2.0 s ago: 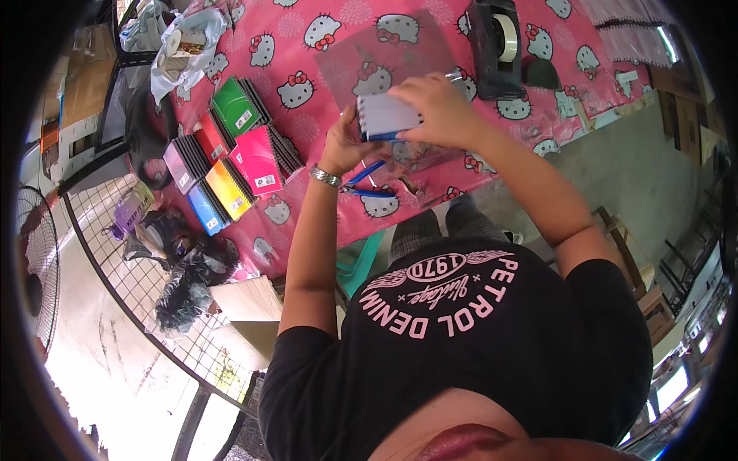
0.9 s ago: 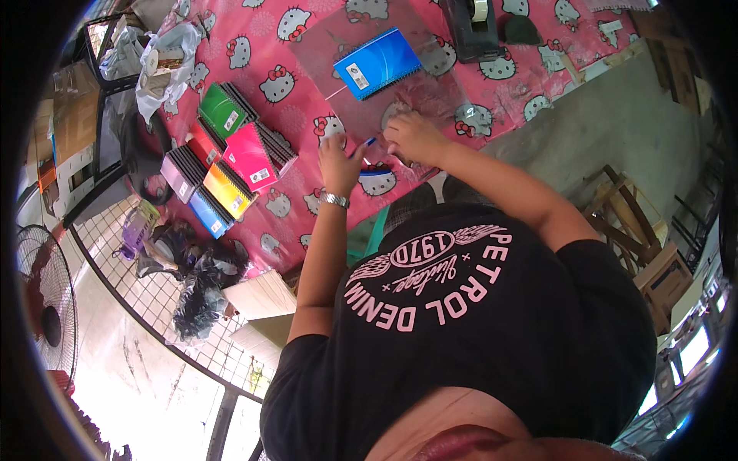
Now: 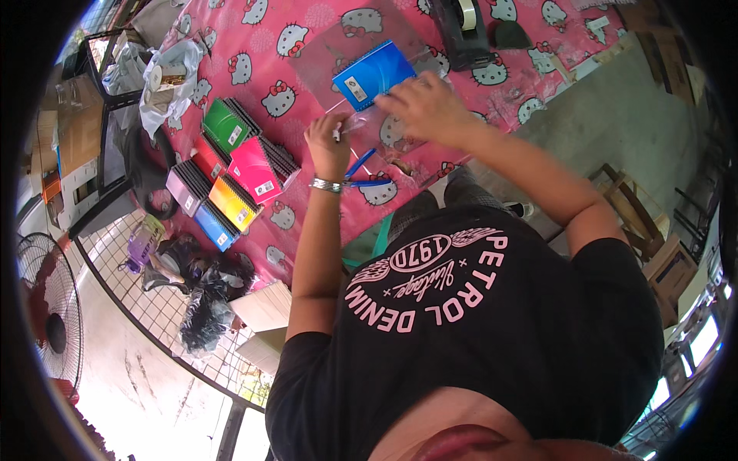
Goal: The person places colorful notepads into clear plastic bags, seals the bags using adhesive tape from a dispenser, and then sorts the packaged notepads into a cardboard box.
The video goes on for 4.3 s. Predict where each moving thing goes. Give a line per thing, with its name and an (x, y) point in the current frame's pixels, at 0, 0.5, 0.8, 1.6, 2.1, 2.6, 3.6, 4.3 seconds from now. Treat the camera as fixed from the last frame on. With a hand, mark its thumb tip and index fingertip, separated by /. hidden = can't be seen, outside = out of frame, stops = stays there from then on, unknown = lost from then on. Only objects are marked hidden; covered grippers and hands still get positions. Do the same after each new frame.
clear plastic wrapper: (371, 88) (370, 67) (370, 64) (355, 68) (363, 67) (384, 57) (367, 68) (371, 71)
left hand: (346, 124)/(346, 116) (413, 116)/(393, 85) (415, 115)/(396, 85) (367, 77)/(356, 62) (367, 86)/(357, 66) (366, 82)/(365, 75) (376, 103)/(364, 78) (400, 106)/(375, 81)
right hand: (400, 112)/(393, 99) (423, 57)/(416, 40) (443, 40)/(430, 29) (360, 60)/(351, 53) (374, 66)/(373, 60) (372, 132)/(375, 92) (401, 87)/(404, 90) (360, 54)/(359, 33)

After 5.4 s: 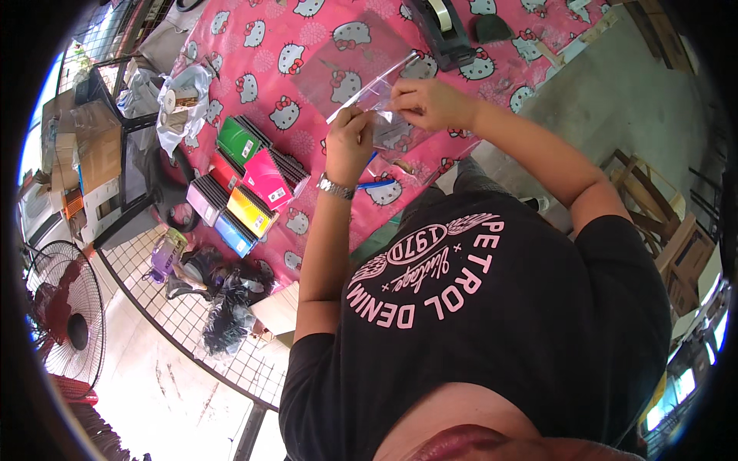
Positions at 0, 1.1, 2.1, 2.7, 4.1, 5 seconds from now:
stack of spiral notepads with blue cover: (386, 124) (382, 116) (357, 132) (381, 127) (377, 129) (383, 124)
clear plastic wrapper: (385, 120) (382, 115) (356, 131) (379, 123) (377, 128) (383, 123)
left hand: (369, 126)/(372, 114) (375, 128)/(361, 110) (401, 170)/(407, 169) (355, 121)/(348, 118) (377, 150)/(376, 137) (368, 132)/(359, 116)
right hand: (408, 121)/(393, 113) (468, 56)/(468, 58) (376, 147)/(334, 118) (384, 115)/(372, 101) (404, 144)/(390, 131) (455, 52)/(460, 42)

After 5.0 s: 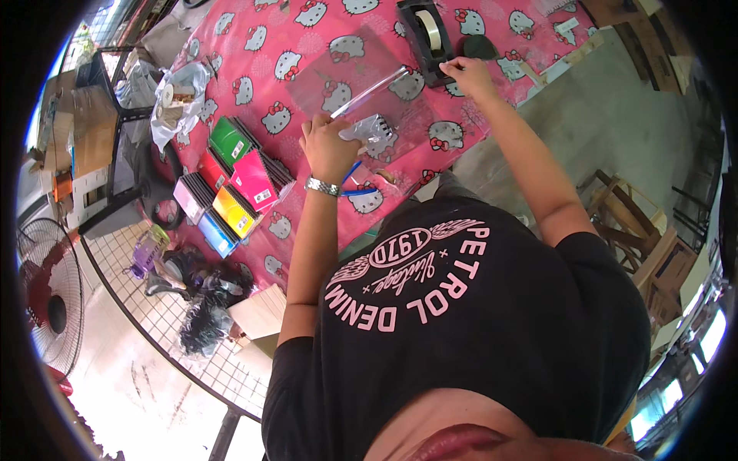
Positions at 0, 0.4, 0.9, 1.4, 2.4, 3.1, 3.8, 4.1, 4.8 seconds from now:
stack of spiral notepads with blue cover: (369, 134) (371, 132) (371, 132) (455, 31) hidden hidden hidden hidden hidden
clear plastic wrapper: (369, 133) (371, 131) (371, 131) (454, 28) hidden hidden hidden hidden hidden
stack of colorful spiral notepads: hidden hidden hidden hidden (185, 205) (204, 187) (193, 217) (205, 236) (268, 287)
red spiral notepad: (213, 171) (213, 171) (213, 171) (213, 171) (213, 171) (214, 171) (160, 215) (196, 259) (203, 218)
left hand: (355, 141)/(348, 125) (362, 137)/(357, 124) (358, 135)/(354, 114) (355, 119)/(344, 97) (201, 237)/(200, 232) (203, 202)/(198, 204) (184, 214)/(183, 207) (204, 259)/(199, 238) (271, 295)/(266, 287)
right hand: (442, 69)/(448, 60) (437, 102)/(433, 104) (377, 120)/(388, 108) (474, 31)/(487, 4) (278, 135)/(275, 130) (218, 160)/(222, 150) (174, 222)/(172, 222) (177, 202)/(160, 189) (224, 238)/(221, 232)

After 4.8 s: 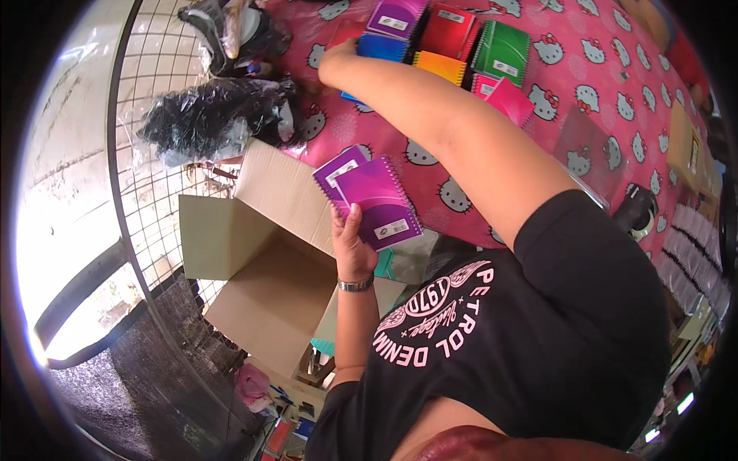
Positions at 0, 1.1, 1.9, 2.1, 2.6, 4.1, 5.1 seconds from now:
stack of colorful spiral notepads: (371, 199) (385, 141) (422, 179) (413, 195) (415, 188) (573, 199) (575, 206)
red spiral notepad: (344, 35) (377, 147) hidden hidden hidden hidden hidden
green spiral notepad: (503, 53) (499, 46) (413, 175) (407, 190) (418, 182) hidden hidden
pink spiral notepad: (510, 103) (510, 103) (482, 122) (480, 121) (440, 100) hidden hidden
left hand: (355, 205)/(350, 186) (368, 149)/(370, 134) (412, 176)/(410, 161) (403, 196)/(393, 176) (395, 184)/(401, 170) (555, 210)/(556, 167) (540, 207)/(554, 176)
right hand: (335, 77)/(336, 67) (464, 39)/(490, 30) (491, 116)/(457, 92) (490, 115)/(455, 98) (442, 87)/(397, 75) (553, 220)/(578, 178) (562, 226)/(586, 194)

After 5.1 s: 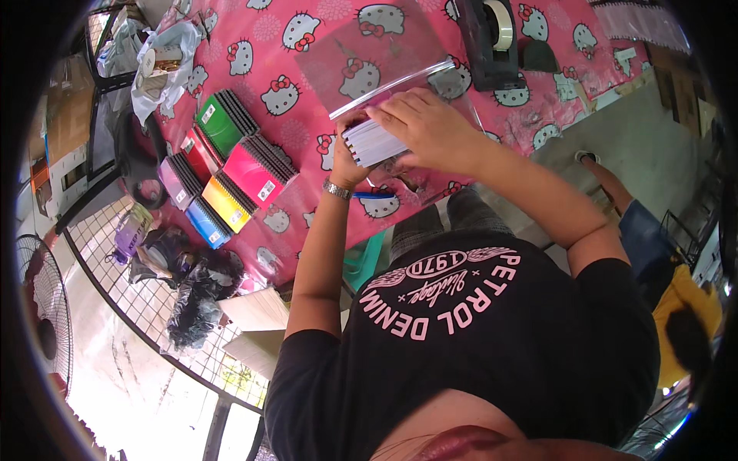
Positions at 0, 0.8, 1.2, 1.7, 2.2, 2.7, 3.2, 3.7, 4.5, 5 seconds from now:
stack of colorful spiral notepads: (376, 139) (390, 84) (388, 85) (388, 85) (388, 85) (388, 85) (388, 85) (388, 85) (390, 81) (401, 75)
clear plastic wrapper: (381, 75) (381, 75) (381, 75) (390, 120) (385, 101) (383, 76) (377, 72) (378, 70) (403, 80) (422, 74)
left hand: (388, 150)/(364, 116) (359, 82)/(334, 77) (342, 103)/(318, 93) (361, 182)/(355, 172) (335, 125)/(330, 116) (420, 130)/(411, 96) (420, 130)/(411, 96) (414, 121)/(410, 94) (385, 96)/(374, 69) (375, 86)/(371, 77)
right hand: (404, 156)/(374, 114) (412, 82)/(422, 83) (413, 119)/(421, 102) (399, 152)/(397, 142) (435, 89)/(430, 72) (467, 71)/(454, 55) (368, 27)/(367, 24) (368, 26)/(359, 22) (392, 84)/(386, 79) (386, 145)/(388, 107)

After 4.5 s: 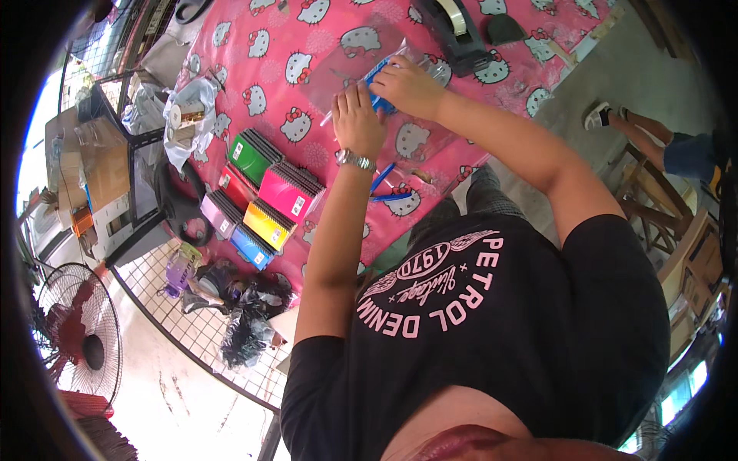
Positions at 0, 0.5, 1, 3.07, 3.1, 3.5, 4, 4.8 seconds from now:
stack of colorful spiral notepads: (379, 90) (388, 83) (375, 92) (405, 123) stops
clear plastic wrapper: (378, 83) (390, 76) (376, 89) (405, 120) (404, 119) (402, 120) (401, 115) (397, 113)
left hand: (381, 104)/(364, 84) (371, 99)/(367, 93) (373, 110)/(364, 93) (346, 129)/(365, 121) (350, 131)/(365, 120) (368, 136)/(382, 114) (380, 123)/(374, 98) (391, 116)/(388, 105)
right hand: (383, 93)/(378, 90) (394, 146)/(386, 113) (455, 62)/(461, 42) (442, 106)/(425, 98) (443, 106)/(426, 95) (435, 116)/(412, 99) (427, 120)/(408, 94) (406, 116)/(402, 95)

